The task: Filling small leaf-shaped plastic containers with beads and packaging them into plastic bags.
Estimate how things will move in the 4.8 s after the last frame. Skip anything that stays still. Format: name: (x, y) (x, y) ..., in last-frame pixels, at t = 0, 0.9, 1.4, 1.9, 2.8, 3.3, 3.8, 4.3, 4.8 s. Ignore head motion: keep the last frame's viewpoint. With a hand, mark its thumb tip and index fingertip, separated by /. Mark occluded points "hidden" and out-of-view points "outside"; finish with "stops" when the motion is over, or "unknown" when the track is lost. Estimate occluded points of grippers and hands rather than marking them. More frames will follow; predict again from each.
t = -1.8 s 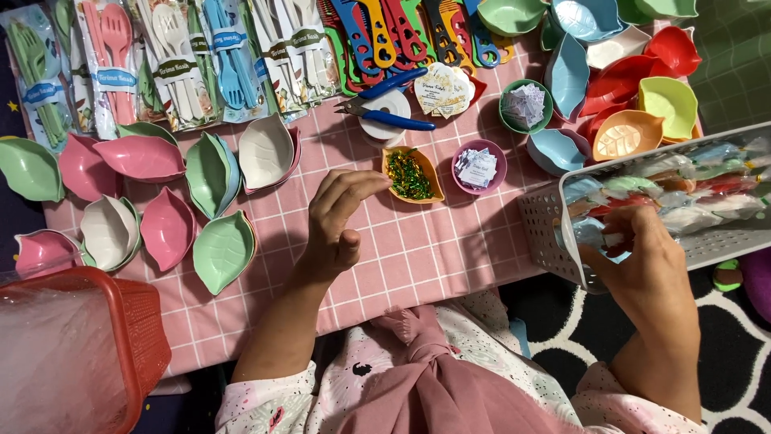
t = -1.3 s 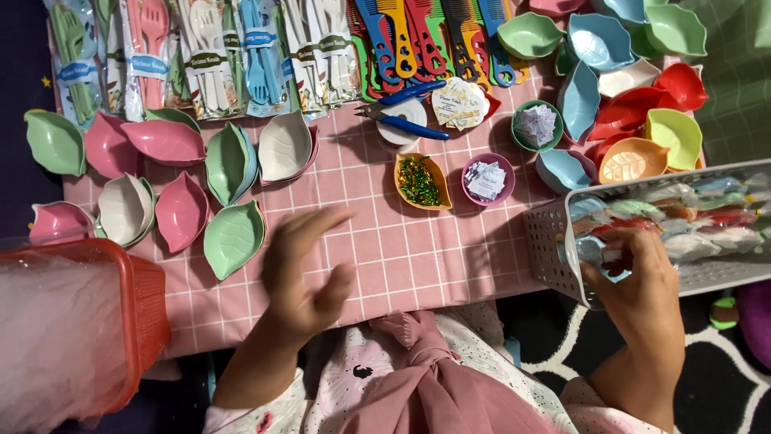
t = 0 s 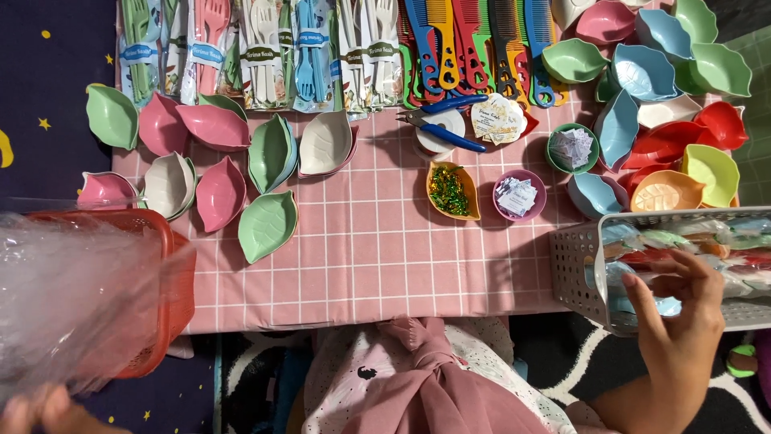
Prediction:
clear plastic bag: (114, 319) (411, 274) (403, 270) (382, 263) (384, 254) (380, 247) (402, 237) (410, 221) (397, 215)
white leaf dish: (324, 143) (324, 143) (324, 143) (324, 143) (398, 164) (377, 234) (407, 221) (411, 207) (398, 203)
left hand: (75, 362)/(87, 346) (422, 235)/(425, 242) (400, 241)/(402, 223) (372, 223)/(378, 223) (367, 215)/(375, 216) (363, 205)/(368, 202) (399, 220)/(407, 212) (385, 194)/(393, 183) (378, 184)/(393, 176)
right hand: (628, 279)/(674, 255) (437, 228)/(437, 213) (433, 241)/(431, 231) (378, 154)/(380, 151) (419, 122)/(409, 125) (382, 193)/(379, 195) (425, 186)/(419, 178) (517, 144)/(513, 140) (516, 209)/(526, 196)

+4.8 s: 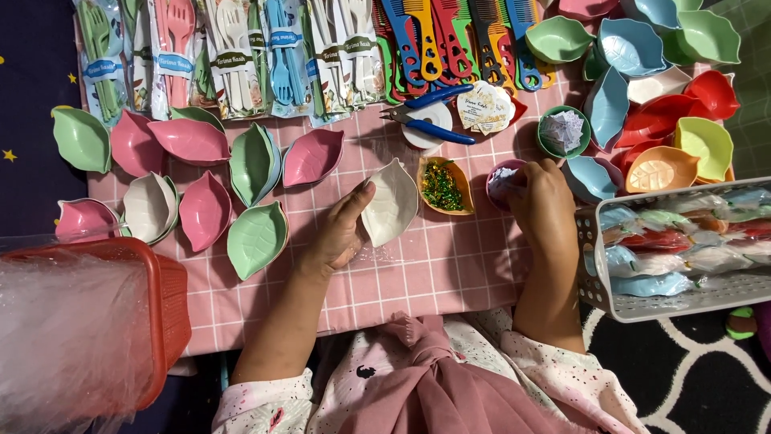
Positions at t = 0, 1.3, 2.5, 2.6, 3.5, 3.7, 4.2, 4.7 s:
clear plastic bag: (389, 215) (405, 219) (400, 211) (397, 210) (398, 243) (399, 244) (400, 233) (395, 239)
white leaf dish: (389, 203) (405, 217) (400, 215) (397, 212) (397, 251) (398, 252) (400, 238) (398, 244)
small paper label: (511, 178) hidden (389, 220) (388, 215) (381, 253) (383, 254) (389, 239) (385, 248)
left hand: (367, 185)/(382, 175) (391, 197)/(401, 182) (363, 182)/(380, 178) (385, 191)/(391, 176) (404, 213)/(412, 224) (408, 220)/(419, 219) (394, 199)/(405, 192) (403, 202)/(408, 200)
right hand: (509, 197)/(519, 183) (426, 182)/(417, 181) (414, 179)/(416, 174) (415, 178)/(416, 173) (423, 212)/(411, 183) (422, 200)/(414, 197) (422, 189)/(412, 190) (421, 211)/(406, 172)

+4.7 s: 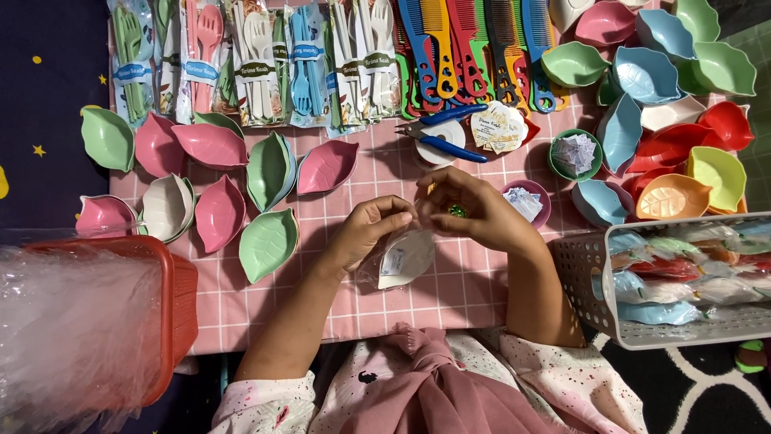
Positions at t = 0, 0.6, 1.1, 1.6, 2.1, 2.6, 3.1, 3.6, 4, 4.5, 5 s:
clear plastic bag: (404, 253) (403, 257) (414, 252) (417, 249) (418, 248) (419, 251) (421, 250) (420, 250) (425, 249) (413, 233) (411, 238)
white leaf dish: (406, 258) (405, 265) (414, 257) (417, 254) (418, 253) (419, 256) (421, 255) (420, 254) (426, 252) (413, 238) (411, 242)
small paper label: (393, 262) (391, 268) hidden hidden hidden (410, 258) (414, 257) (413, 258) hidden hidden hidden
left hand: (413, 217)/(418, 214) (416, 227)/(423, 227) (417, 225)/(417, 215) (411, 214)/(413, 211) (409, 213)/(410, 212) (407, 211)/(406, 214) (408, 217)/(406, 217) (404, 218)/(406, 213) (413, 224)/(409, 219) (397, 199)/(397, 198) (401, 202)/(402, 200)
right hand: (431, 227)/(418, 189) (426, 226)/(419, 223) (427, 218)/(420, 210) (426, 221)/(419, 203) (425, 212)/(421, 212) (417, 209)/(415, 206) (419, 210)/(418, 187) (418, 211)/(418, 182) (419, 208)/(425, 179) (414, 203)/(411, 184) (405, 207)/(403, 199)

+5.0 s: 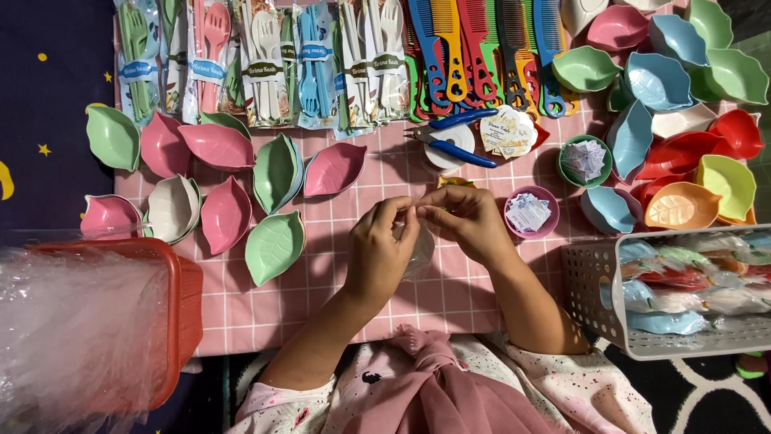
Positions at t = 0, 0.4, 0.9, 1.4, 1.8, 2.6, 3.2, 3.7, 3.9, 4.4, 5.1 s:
clear plastic bag: (419, 245) (420, 244) (417, 244) (416, 244) (416, 245) (420, 242) (417, 244) (420, 245) (422, 246) (417, 244) (407, 266)
white leaf dish: (419, 248) (420, 247) (417, 249) (416, 249) (416, 250) (420, 247) (417, 247) (420, 247) (422, 248) (417, 249) (405, 271)
small paper label: hidden hidden (410, 252) (408, 254) (408, 253) (413, 248) hidden hidden hidden (410, 250) (391, 277)
left hand: (410, 208)/(411, 206) (418, 213)/(410, 206) (409, 205)/(406, 205) (408, 199)/(408, 203) (410, 204)/(407, 203) (404, 203)/(402, 204) (397, 206)/(406, 184) (398, 208)/(404, 194) (405, 208)/(407, 193) (410, 208)/(394, 192) (413, 228)/(429, 234)
right hand: (414, 214)/(412, 205) (420, 204)/(412, 200) (423, 205)/(420, 197) (417, 209)/(415, 201) (414, 207)/(410, 199) (411, 207)/(407, 202) (411, 211)/(412, 215) (414, 206)/(418, 218) (413, 208)/(420, 220) (411, 214)/(409, 206) (437, 232)/(434, 230)

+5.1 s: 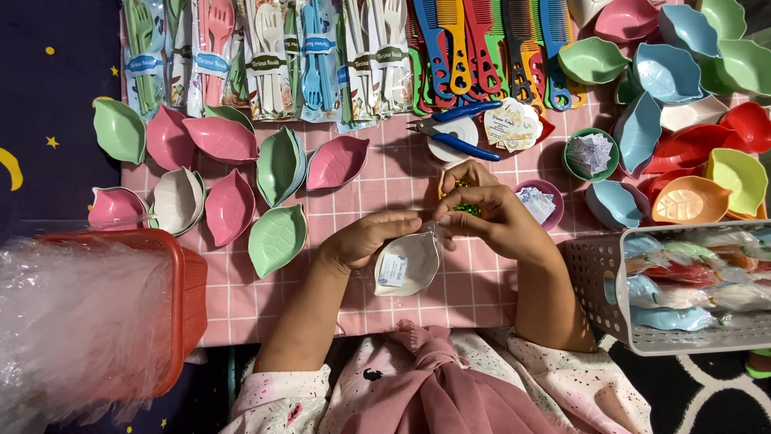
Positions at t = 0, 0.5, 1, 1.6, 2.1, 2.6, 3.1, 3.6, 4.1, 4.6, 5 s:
clear plastic bag: (408, 259) (416, 257) (407, 243) (407, 246) (415, 245) (406, 236) (404, 234) (403, 234) (405, 235) (407, 238) (412, 240)
white leaf dish: (407, 264) (416, 261) (407, 244) (407, 247) (415, 247) (406, 238) (404, 236) (403, 238) (405, 239) (407, 242) (412, 244)
small paper label: (393, 270) (399, 265) (394, 251) (395, 253) (400, 255) (392, 248) (391, 246) (390, 246) (391, 247) (393, 250) (393, 256)
left hand: (416, 221)/(431, 228) (438, 216)/(446, 225) (417, 199)/(430, 217) (417, 197)/(433, 218) (432, 201)/(446, 217) (417, 193)/(433, 204) (414, 191)/(430, 203) (412, 191)/(428, 204) (414, 193)/(429, 206) (421, 193)/(436, 208) (431, 204)/(442, 215)
right hand: (439, 225)/(436, 223) (443, 222)/(442, 219) (476, 201)/(471, 191) (462, 200)/(460, 194) (461, 195)/(458, 183) (475, 194)/(475, 188) (458, 215)/(460, 193) (478, 196)/(481, 192) (443, 200)/(444, 187) (470, 205)/(466, 199) (451, 211)/(448, 211)

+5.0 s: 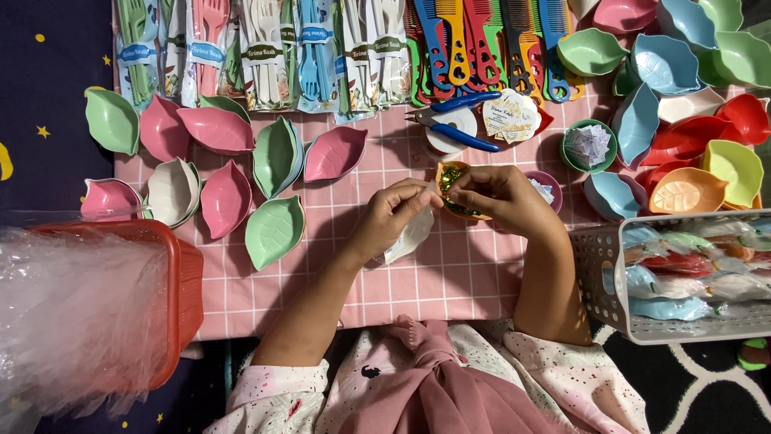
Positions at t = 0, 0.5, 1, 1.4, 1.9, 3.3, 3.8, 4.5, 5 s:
clear plastic bag: (411, 230) (409, 207) (403, 216) (426, 235) (432, 234) (419, 234) (405, 218) (421, 196) (414, 215)
white leaf dish: (411, 234) (407, 226) (403, 218) (428, 236) (434, 234) (420, 235) (405, 220) (421, 192) (414, 216)
small paper label: (392, 246) (406, 245) (421, 244) (433, 243) (439, 240) (421, 245) hidden hidden hidden
gold twist tie: (447, 197) (420, 187) (429, 191) (411, 209) (422, 204) (415, 202) (414, 193) (427, 199) (430, 197)
left hand: (430, 193)/(441, 205) (409, 186)/(416, 192) (409, 187)/(421, 189) (420, 202)/(423, 210) (419, 207)/(423, 198) (415, 201)/(416, 199) (412, 187)/(406, 184) (419, 205)/(420, 193) (421, 199)/(419, 193)
right hand: (450, 201)/(448, 201) (421, 185)/(429, 186) (438, 192)/(442, 192) (420, 207)/(425, 206) (430, 203)/(427, 200) (420, 202)/(414, 196) (420, 192)/(416, 190) (431, 204)/(431, 202) (434, 184)/(427, 181)

